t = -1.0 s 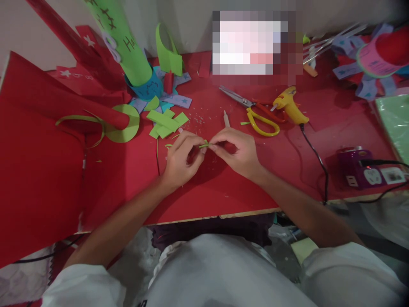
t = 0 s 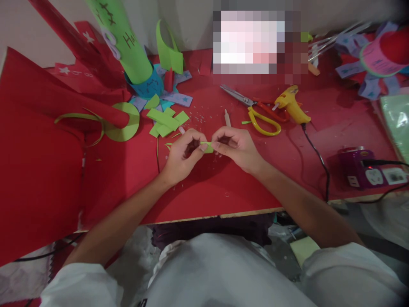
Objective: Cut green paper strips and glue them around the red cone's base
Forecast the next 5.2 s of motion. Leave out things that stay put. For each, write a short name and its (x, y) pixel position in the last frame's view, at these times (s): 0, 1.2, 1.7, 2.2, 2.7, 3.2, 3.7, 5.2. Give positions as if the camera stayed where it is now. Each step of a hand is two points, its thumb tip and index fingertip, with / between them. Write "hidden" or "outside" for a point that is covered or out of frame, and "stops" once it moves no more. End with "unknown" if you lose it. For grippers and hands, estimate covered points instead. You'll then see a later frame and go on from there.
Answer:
green paper strip: (208, 148) (212, 155) (211, 157) (210, 155) (211, 156) (205, 150) stops
left hand: (208, 145)/(206, 147) (209, 145)/(208, 149) (210, 145)/(208, 148) (206, 143)/(202, 150) (210, 146)/(205, 151) (205, 141)/(198, 140) (205, 142)/(200, 142) (200, 140)/(197, 139)
right hand: (208, 147)/(213, 146) (211, 142)/(215, 149) (209, 145)/(216, 149) (209, 142)/(215, 149) (211, 143)/(215, 150) (255, 115)/(254, 115) (257, 114)/(253, 115) (253, 111)/(264, 107)

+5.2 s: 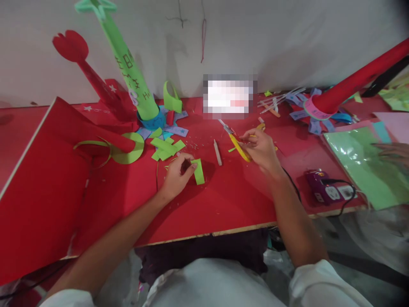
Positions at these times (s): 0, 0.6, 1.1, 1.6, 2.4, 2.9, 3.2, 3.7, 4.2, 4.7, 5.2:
yellow and red handled scissors: (235, 141) (223, 154) (218, 149) (219, 136) (219, 146) (218, 148) (217, 148) (217, 147) (217, 146) (214, 149) (204, 156)
green paper strip: (198, 171) (198, 171) (181, 129) (191, 125) (208, 118) (204, 125) (204, 123) (205, 126) (195, 121) (192, 124) (182, 115)
left hand: (196, 164)/(193, 163) (197, 163)/(192, 163) (175, 120)/(177, 128) unknown
right hand: (235, 142)/(244, 139) (213, 166)/(220, 153) (210, 163)/(214, 158) (214, 155)/(211, 153) (212, 157)/(208, 156) (212, 160)/(205, 159) (212, 158)/(204, 161) (212, 158)/(205, 161) (213, 156)/(205, 159) (209, 160)/(204, 163) (202, 169)/(199, 173)

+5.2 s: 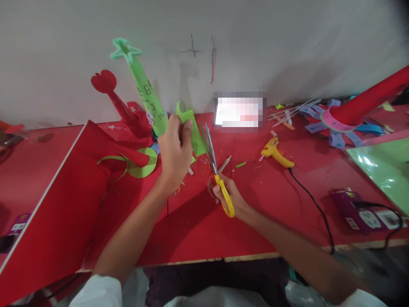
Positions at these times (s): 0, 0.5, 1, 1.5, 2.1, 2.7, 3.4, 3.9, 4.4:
green paper strip: (195, 135) (184, 128) (184, 129) (184, 128) (185, 128) (183, 125) (184, 124) (189, 127) (197, 130)
left hand: (196, 120)/(181, 138) (179, 109)/(165, 133) (182, 111)/(168, 132) (183, 113)/(168, 132) (179, 113)/(172, 132) (176, 113)/(172, 133) (181, 117)/(176, 138) (188, 119)/(179, 142) (196, 123)/(186, 146)
right hand: (214, 187)/(211, 188) (211, 188)/(210, 192) (211, 189)/(211, 192) (210, 189)/(211, 192) (211, 190)/(212, 193) (208, 191)/(211, 193) (205, 191)/(211, 194) (211, 192)/(210, 193) unknown

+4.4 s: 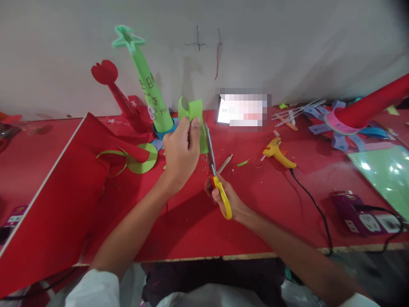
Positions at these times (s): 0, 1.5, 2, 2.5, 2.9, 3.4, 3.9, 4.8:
yellow and red handled scissors: hidden (218, 174) (220, 173) (219, 172) (222, 169) (222, 169) (225, 168) (226, 166)
green paper strip: (201, 126) (207, 132) (209, 134) (209, 133) (215, 139) (215, 139) (218, 142) (208, 138)
left hand: (200, 119)/(188, 142) (206, 122)/(194, 146) (208, 123)/(196, 147) (210, 123)/(195, 146) (216, 127)/(201, 150) (217, 127)/(201, 150) (220, 130)/(204, 151) (214, 127)/(204, 139)

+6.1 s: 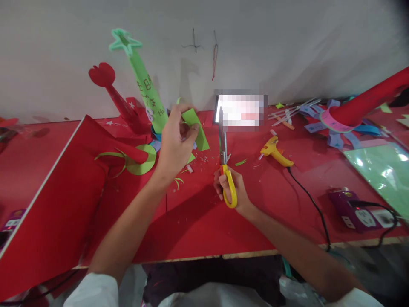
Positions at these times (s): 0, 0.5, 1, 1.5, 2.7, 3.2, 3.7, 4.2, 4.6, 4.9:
green paper strip: (198, 131) (203, 137) (212, 158) stops
stacked green paper strips: hidden hidden hidden hidden (189, 155) (194, 148) (200, 152) (206, 157) (204, 140) (205, 124)
left hand: (199, 126)/(198, 112) (197, 125)/(201, 119) (187, 150)/(192, 148) (176, 153)/(177, 158) (191, 156)/(198, 154) (197, 146)/(204, 128) unknown

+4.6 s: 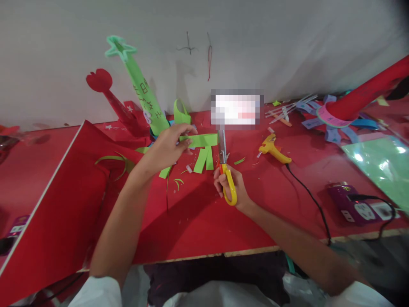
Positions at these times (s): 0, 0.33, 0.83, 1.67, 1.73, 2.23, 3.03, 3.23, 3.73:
yellow and red handled scissors: (224, 164) (224, 164) (222, 164) (216, 168) stops
stacked green paper strips: (201, 141) (201, 124) (198, 116) (187, 109) (186, 109) (193, 112) (198, 112) stops
left hand: (193, 139)/(196, 136) (196, 135)/(194, 136) (205, 128)/(198, 137) (196, 122)/(192, 130) (196, 122)/(192, 130) (203, 122)/(198, 132) (207, 125)/(199, 136) stops
right hand: (219, 173)/(222, 180) (220, 173)/(223, 180) (219, 175)/(212, 177) (213, 179)/(210, 181) (213, 179)/(210, 181) (213, 179)/(209, 182) (216, 181)/(209, 181) stops

